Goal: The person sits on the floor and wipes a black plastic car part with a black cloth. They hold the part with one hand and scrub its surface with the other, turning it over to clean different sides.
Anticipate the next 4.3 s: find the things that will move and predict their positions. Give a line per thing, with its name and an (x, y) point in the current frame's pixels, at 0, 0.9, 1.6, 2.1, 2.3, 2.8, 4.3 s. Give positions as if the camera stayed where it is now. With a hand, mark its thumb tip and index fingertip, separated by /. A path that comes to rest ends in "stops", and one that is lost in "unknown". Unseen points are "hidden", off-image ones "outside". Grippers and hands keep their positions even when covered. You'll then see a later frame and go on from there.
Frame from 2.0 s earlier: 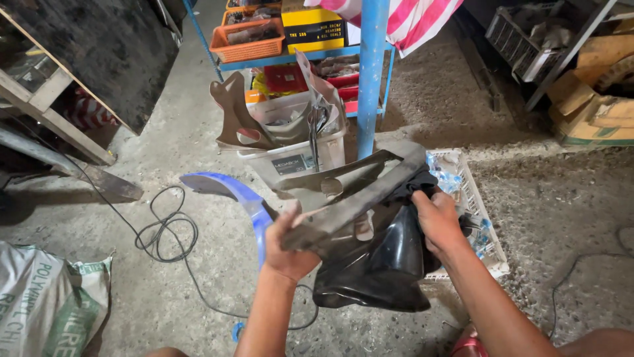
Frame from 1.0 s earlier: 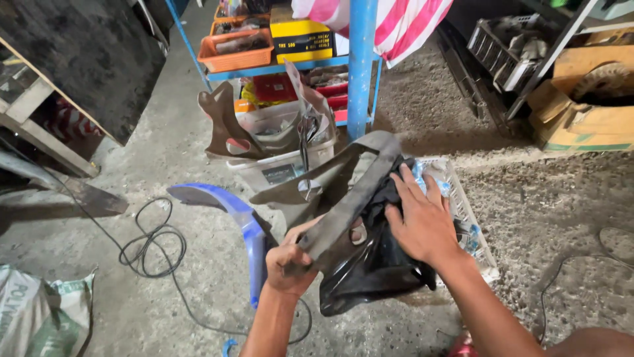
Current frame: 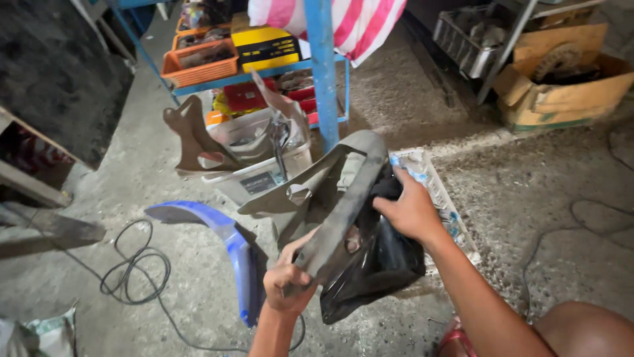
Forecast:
black plastic fairing panel: (342, 220) (352, 230) (346, 223) (350, 225) (349, 227) (344, 227) (331, 225)
black cloth: (388, 186) (399, 181) (425, 174) (400, 157) (412, 164) (398, 179) (380, 191)
left hand: (323, 286)/(305, 284) (289, 296)/(338, 240) (285, 288)/(326, 231) (285, 291)/(332, 228) (285, 289)/(332, 231) (291, 290)/(340, 231) (293, 282)/(324, 225)
right hand: (380, 204)/(388, 169) (395, 190)/(393, 184) (441, 163)/(438, 147) (403, 165)/(397, 184) (407, 167)/(413, 141) (387, 189)/(386, 173) (376, 212)/(384, 183)

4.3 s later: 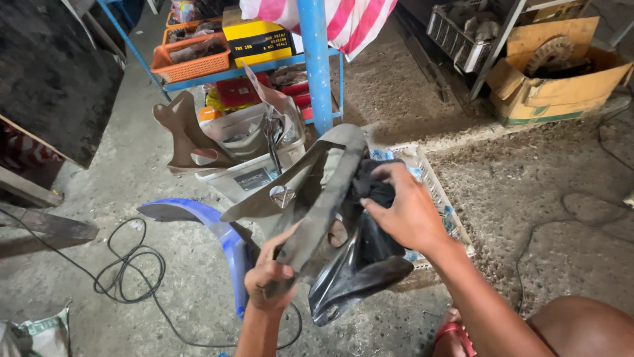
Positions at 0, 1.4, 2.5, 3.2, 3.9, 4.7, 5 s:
black plastic fairing panel: (325, 218) (318, 221) (321, 226) (293, 228) (287, 232) (285, 225) (293, 225)
black cloth: (374, 184) (365, 192) (365, 177) (358, 185) (363, 180) (366, 170) (362, 169)
left hand: (287, 274)/(318, 218) (292, 281)/(324, 223) (255, 267)/(295, 219) (256, 280)/(299, 226) (247, 291)/(294, 234) (225, 285)/(277, 225) (233, 284)/(283, 229)
right hand: (370, 205)/(378, 176) (344, 240)/(346, 235) (359, 201)/(359, 171) (345, 187)/(359, 161) (368, 177)/(364, 191) (371, 175)/(368, 150) (353, 174)/(351, 158)

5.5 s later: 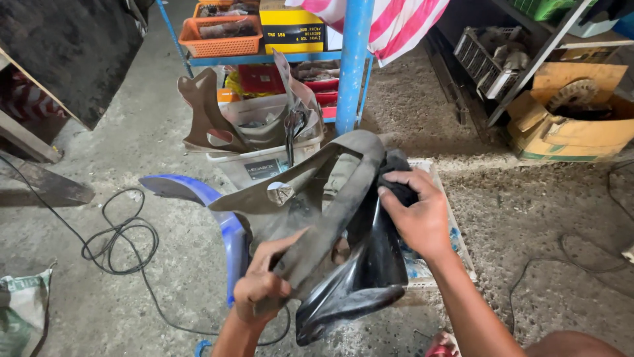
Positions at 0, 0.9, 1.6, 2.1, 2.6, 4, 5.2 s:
black plastic fairing panel: (332, 230) (347, 235) (341, 236) (324, 233) (333, 234) (309, 203) (285, 189)
black cloth: (398, 178) (419, 179) (415, 181) (372, 213) (387, 195) (357, 250) (357, 226)
left hand: (280, 298)/(334, 243) (274, 303)/(335, 244) (285, 311)/(336, 246) (284, 287)/(324, 229) (283, 285)/(318, 237) (265, 254)/(303, 196) (215, 246)/(253, 178)
right hand: (383, 194)/(386, 181) (421, 172)/(417, 167) (403, 181)/(417, 171) (365, 230)/(376, 184) (378, 204)/(381, 184) (328, 293)/(328, 250) (345, 266)/(339, 239)

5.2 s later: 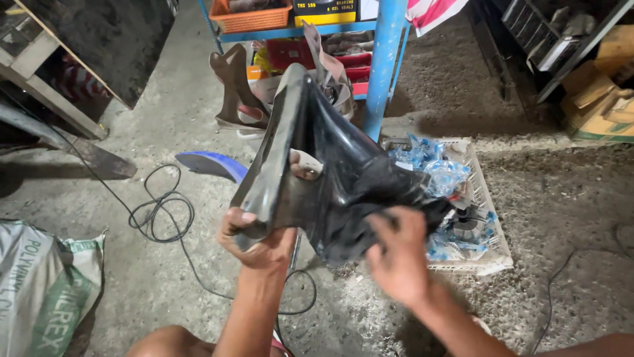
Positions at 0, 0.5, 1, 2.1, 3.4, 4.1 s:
black plastic fairing panel: (315, 164) (316, 161) (333, 178) (337, 196) (330, 192) (322, 202)
black cloth: (386, 206) (411, 201) (363, 195) (356, 232) (359, 228) (337, 256)
left hand: (246, 217)/(283, 152) (284, 237)/(303, 168) (334, 230)/(345, 218) (319, 204)/(359, 194) (333, 207)/(369, 206) (293, 198)/(337, 185)
right hand: (372, 245)/(367, 218) (443, 209)/(436, 200) (377, 203)/(366, 177) (375, 233)/(360, 214) (370, 251)/(366, 197) (345, 271)/(348, 226)

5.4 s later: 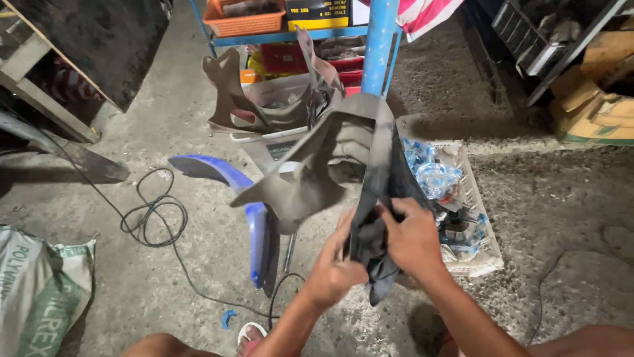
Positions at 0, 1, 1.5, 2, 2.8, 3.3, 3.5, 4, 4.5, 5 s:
black plastic fairing panel: (342, 174) (338, 183) (336, 206) (331, 176) (347, 187) (343, 181) (341, 188) (365, 219) (343, 202) (351, 188)
black cloth: (374, 238) (369, 233) (445, 212) (365, 217) (398, 208) (379, 212) (373, 235) (416, 237) (391, 198) (411, 194)
left hand: (363, 274)/(375, 208) (360, 257)/(372, 232) (341, 267)/(361, 205) (363, 266)/(370, 254) (358, 300)/(391, 245) (350, 281)/(369, 260) (344, 281)/(367, 224) (356, 266)/(379, 232) (344, 246)/(378, 217) (362, 272)/(379, 218)
right hand: (378, 208)/(382, 207) (373, 214)/(372, 216) (482, 189)/(488, 187) (364, 210)/(394, 165) (393, 196)/(406, 177) (368, 225)/(415, 187) (367, 248)/(393, 184) (411, 182)/(446, 164) (378, 214)/(403, 165) (388, 193)/(412, 177)

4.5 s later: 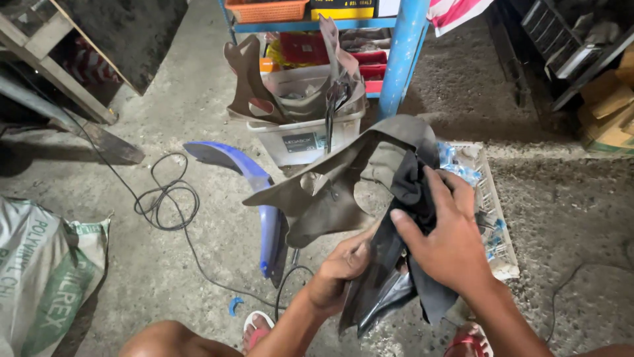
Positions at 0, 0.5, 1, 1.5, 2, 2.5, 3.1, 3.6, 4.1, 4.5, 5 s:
black plastic fairing panel: (367, 203) (375, 189) (379, 210) (371, 223) (351, 207) (335, 201) (357, 199) (431, 213) (418, 198) (398, 204) (401, 222)
black cloth: (416, 203) (436, 200) (462, 248) (455, 204) (407, 211) (389, 206) (405, 181) (483, 175) (479, 172) (451, 186) (453, 185)
left hand: (366, 252)/(400, 222) (381, 280)/(402, 223) (362, 273)/(392, 216) (367, 254)/(383, 214) (382, 264)/(396, 247) (344, 221)/(369, 224) (380, 301)/(401, 232) (377, 325)/(421, 251) (371, 282)/(376, 215) (414, 249)/(374, 226) (389, 251)/(375, 222)
right hand: (401, 218)/(431, 169) (413, 197)/(439, 182) (491, 179)/(483, 222) (519, 164)/(468, 171) (448, 191)/(410, 190) (370, 248)/(366, 215) (411, 202)/(422, 169) (480, 179)/(468, 200) (453, 186)/(459, 188) (438, 195)/(425, 218) (436, 203)/(435, 215)

